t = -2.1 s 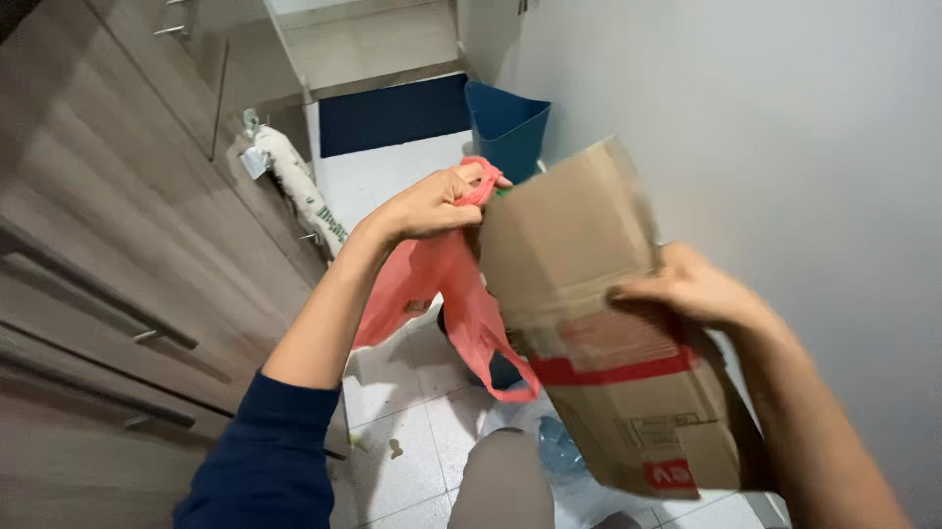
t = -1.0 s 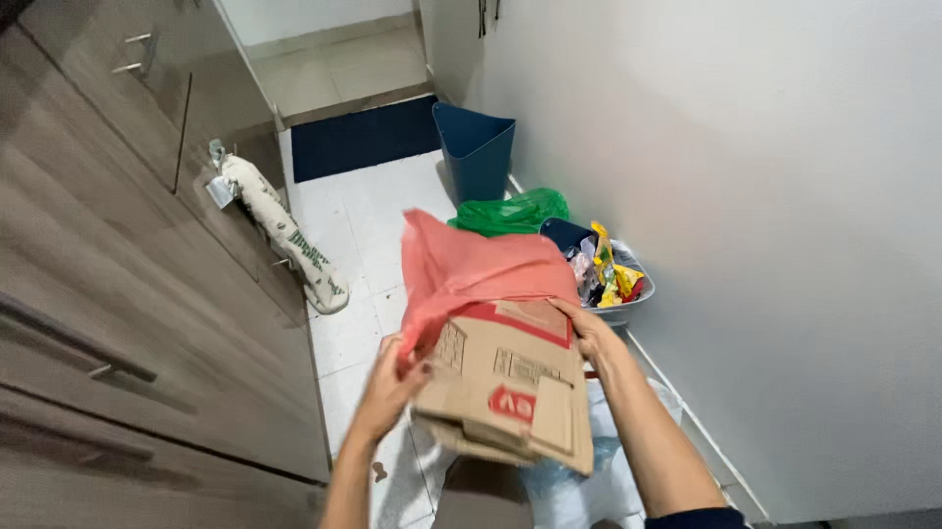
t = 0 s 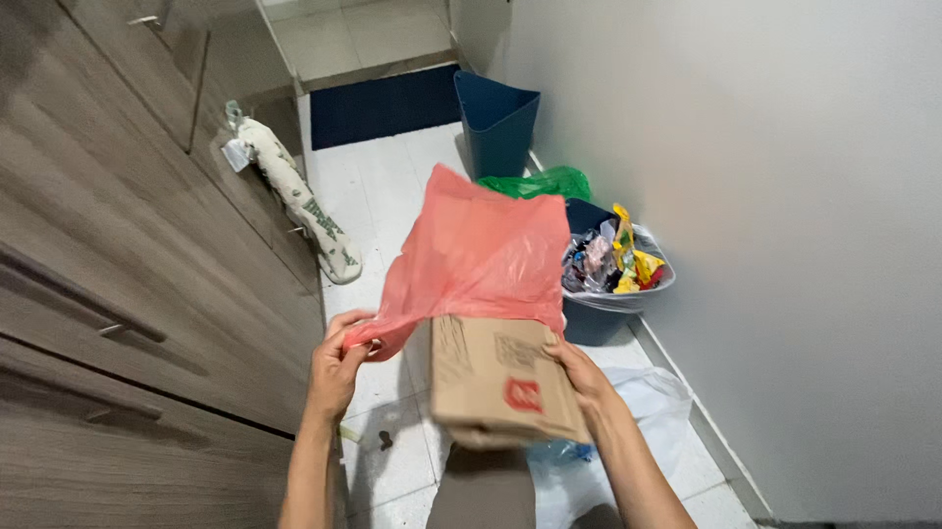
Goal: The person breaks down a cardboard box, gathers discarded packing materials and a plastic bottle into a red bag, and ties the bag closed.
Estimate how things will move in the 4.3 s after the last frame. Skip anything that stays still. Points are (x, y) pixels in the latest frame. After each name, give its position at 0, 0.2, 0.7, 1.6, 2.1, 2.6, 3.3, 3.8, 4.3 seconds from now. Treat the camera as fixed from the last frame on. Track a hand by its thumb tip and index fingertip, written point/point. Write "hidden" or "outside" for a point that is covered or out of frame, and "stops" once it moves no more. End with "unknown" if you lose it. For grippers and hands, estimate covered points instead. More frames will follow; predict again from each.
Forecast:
flattened cardboard box: (500, 360) (489, 362) (415, 346) (408, 364) (425, 332) (412, 358) (420, 324) (429, 312) (420, 324)
red plastic bag: (478, 257) (457, 253) (380, 282) (390, 371) (409, 355) (418, 370) (404, 345) (394, 346) (404, 366)
left hand: (376, 345)/(388, 331) (393, 349)/(393, 365) (322, 357)/(348, 369) (336, 312)/(336, 292) (364, 332)/(358, 323) (370, 341)/(360, 327) (417, 354)/(411, 322) (387, 378)/(389, 330) (380, 331)/(358, 294)
right hand: (544, 349)/(536, 343) (526, 341)/(519, 334) (444, 302)/(441, 307) (461, 348)/(468, 350) (480, 316)/(476, 313) (505, 295)/(504, 293) (459, 313)/(455, 306) (465, 291)/(462, 287) (522, 304)/(551, 276)

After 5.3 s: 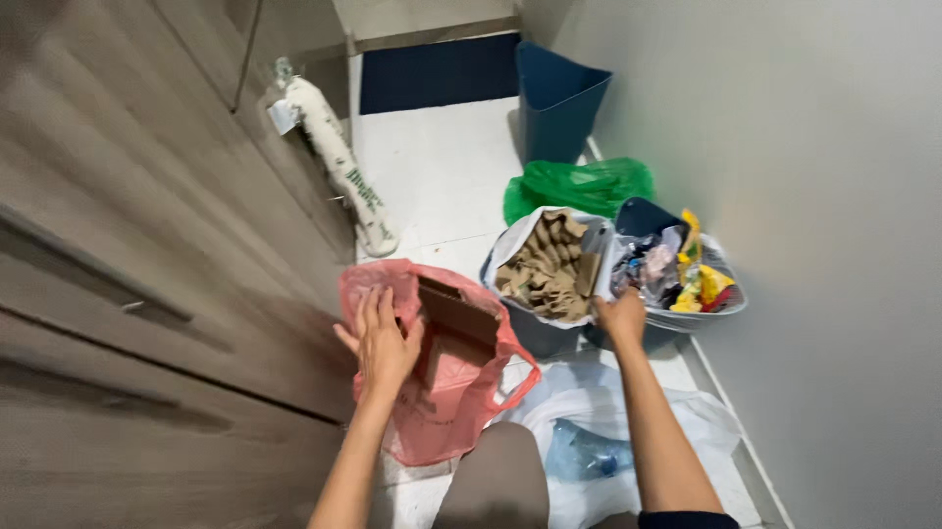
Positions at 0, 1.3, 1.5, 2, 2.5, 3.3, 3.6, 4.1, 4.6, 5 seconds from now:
red plastic bag: (434, 360) (443, 371) (443, 371) (443, 371) (443, 371) (443, 371) (443, 371) (385, 359) (383, 378) (460, 439)
white bag of egg carton pieces: (548, 267) (561, 236) (568, 217) (583, 208) (580, 260) (450, 417) (444, 376) (418, 364) (401, 353) (378, 385)
left hand: (416, 324)/(387, 290) (486, 164)/(489, 177) (493, 118)/(497, 127) (583, 100)/(580, 111) outside/(625, 41) (428, 200)/(437, 215) (341, 359)/(345, 357) (445, 429)/(450, 437) (457, 436)/(456, 436) (444, 437)/(441, 425)
right hand: (597, 296)/(618, 294) (631, 237)/(623, 241) (652, 205)/(643, 212) (658, 155)/(660, 154) (663, 234)/(732, 151) (551, 342)/(576, 305) (517, 329)/(548, 317) (510, 295)/(528, 301) (487, 349)/(505, 347) (413, 423)/(438, 398)

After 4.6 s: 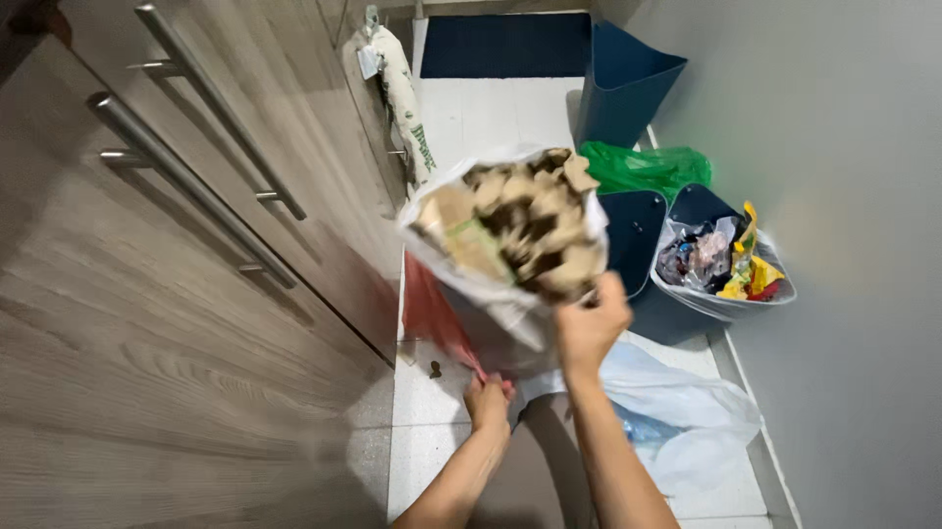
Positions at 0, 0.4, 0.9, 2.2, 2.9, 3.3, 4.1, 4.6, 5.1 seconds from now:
red plastic bag: (433, 316) (498, 381) (435, 247) (439, 303) (430, 301) (414, 305) (419, 289) (412, 312) (409, 321)
white bag of egg carton pieces: (508, 250) (479, 277) (496, 313) (521, 305) (521, 316) (504, 304) (507, 322) (496, 319) (487, 331)
left hand: (496, 377)/(495, 377) (484, 375)/(482, 366) (458, 354)/(445, 339) (487, 331)/(489, 329) (459, 390)/(457, 359) (467, 358)/(460, 367) (463, 323)/(447, 329) (527, 330)/(510, 293) (511, 369)/(511, 334)
right hand: (554, 284)/(572, 284) (479, 339)/(502, 323) (504, 376)/(537, 359) (513, 344)/(514, 346) (565, 348)/(563, 327) (509, 350)/(498, 324) (550, 308)/(561, 310) (525, 345)/(533, 340) (567, 333)/(566, 328)

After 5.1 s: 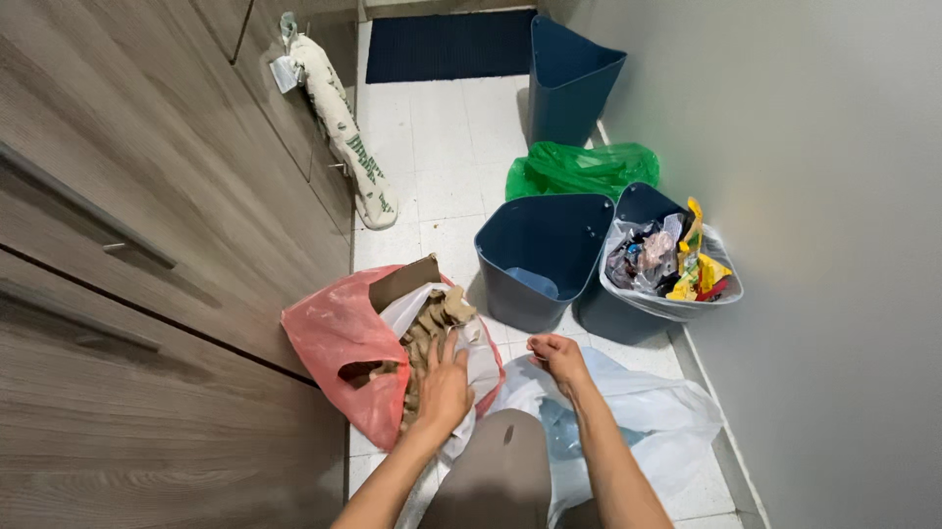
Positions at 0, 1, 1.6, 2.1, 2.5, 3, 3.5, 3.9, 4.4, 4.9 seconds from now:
flattened cardboard box: (403, 282) (403, 282) (403, 282) (405, 240) (388, 242) (448, 241) (406, 246) (423, 268) (508, 232) (570, 206)
red plastic bag: (353, 350) (371, 315) (408, 276) (418, 294) (410, 303) (423, 318) (421, 319) (424, 331) (463, 296) (538, 267)
white bag of egg carton pieces: (439, 353) (425, 322) (444, 294) (441, 309) (434, 288) (481, 357) (441, 372) (436, 372) (499, 336) (533, 303)
dark blue triangular bin: (540, 257) (540, 257) (540, 257) (540, 257) (540, 257) (540, 257) (549, 252) (498, 218) (477, 162) (477, 162)
left hand: (467, 391)/(465, 353) (460, 342)/(468, 328) (455, 329)/(456, 322) (363, 272)/(342, 247) (346, 191)/(348, 198) (460, 270)/(450, 266) (396, 279)/(392, 273) (411, 319)/(409, 321) (514, 233)/(505, 241) (563, 259)/(560, 248)
right hand: (528, 344)/(527, 338) (472, 335)/(479, 334) (463, 334)/(467, 341) (475, 268)/(476, 282) (471, 234)/(474, 253) (461, 310)/(449, 284) (578, 283)/(571, 297) (514, 263)/(512, 267) (591, 369)/(601, 337) (545, 335)/(564, 333)

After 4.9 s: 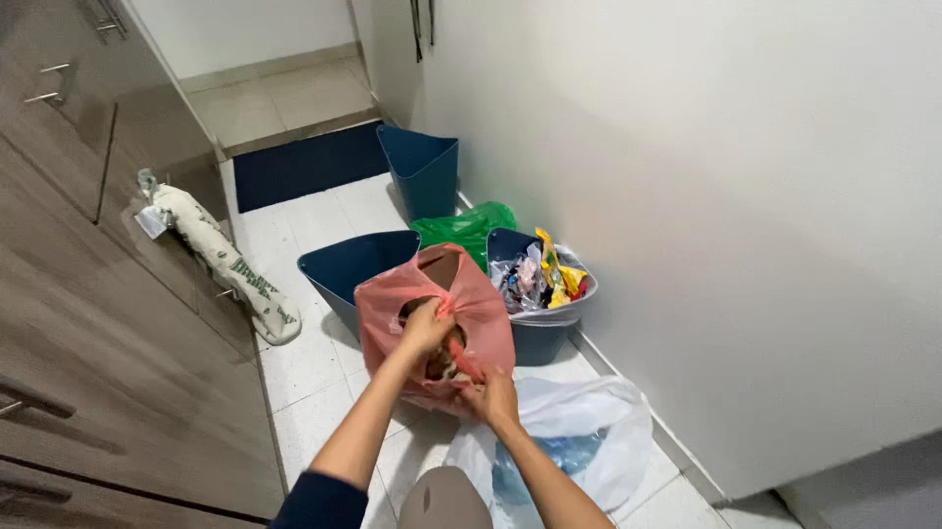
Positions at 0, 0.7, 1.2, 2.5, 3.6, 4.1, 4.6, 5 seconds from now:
white bag of egg carton pieces: (442, 360) (442, 329) (439, 359) stops
brown paper tape scrap: hidden hidden outside outside (622, 444) (574, 346) (560, 272) (567, 273)
left hand: (454, 313)/(449, 305) (423, 333)/(411, 336) (394, 371)/(396, 369) outside (632, 452)/(637, 421) (567, 322)/(560, 297) (553, 352)/(552, 306) (559, 357)/(555, 307)
right hand: (460, 384)/(477, 376) (448, 368)/(459, 367) (639, 495)/(636, 489) outside (607, 441)/(605, 436) (569, 333)/(571, 321) (560, 286)/(562, 282) (558, 281)/(561, 286)

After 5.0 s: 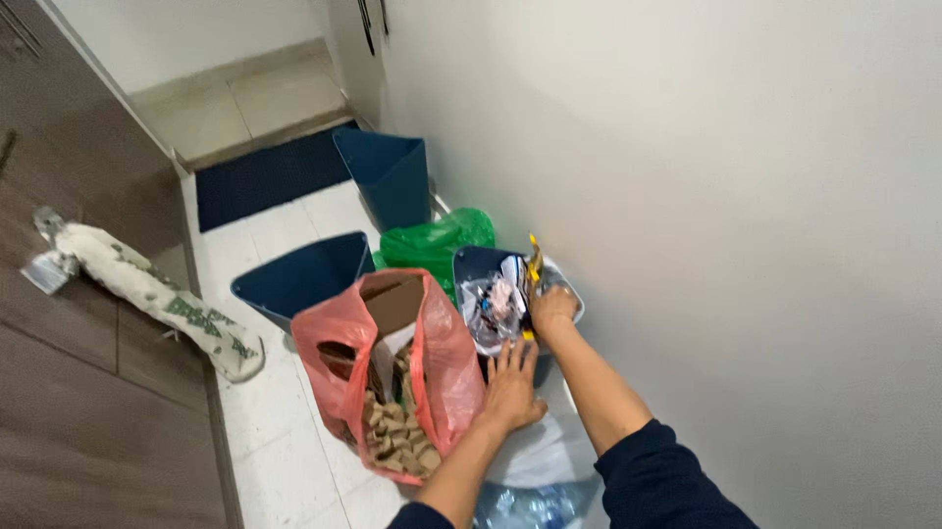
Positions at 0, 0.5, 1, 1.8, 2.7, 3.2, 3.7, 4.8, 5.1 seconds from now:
white bag with plastic bottle: (530, 485) (530, 485) (561, 504) (627, 471) (623, 476) (631, 466) stops
small white flat strip: hidden hidden hidden hidden hidden hidden (477, 497) (506, 430) (407, 333)
left hand: (542, 406)/(535, 345) (536, 403)/(536, 350) (509, 451)/(502, 443) (549, 508)/(530, 476) outside (466, 439)/(466, 428) (481, 525)/outside (568, 435)/(580, 379) (420, 330)/(478, 260)
right hand: (541, 304)/(545, 308) (601, 361)/(604, 348) (631, 492)/(634, 510) (680, 444)/(697, 418) (673, 509)/(684, 484) (821, 478)/(819, 459) (798, 468)/(803, 447) (577, 507)/(551, 474) outside/(424, 472)

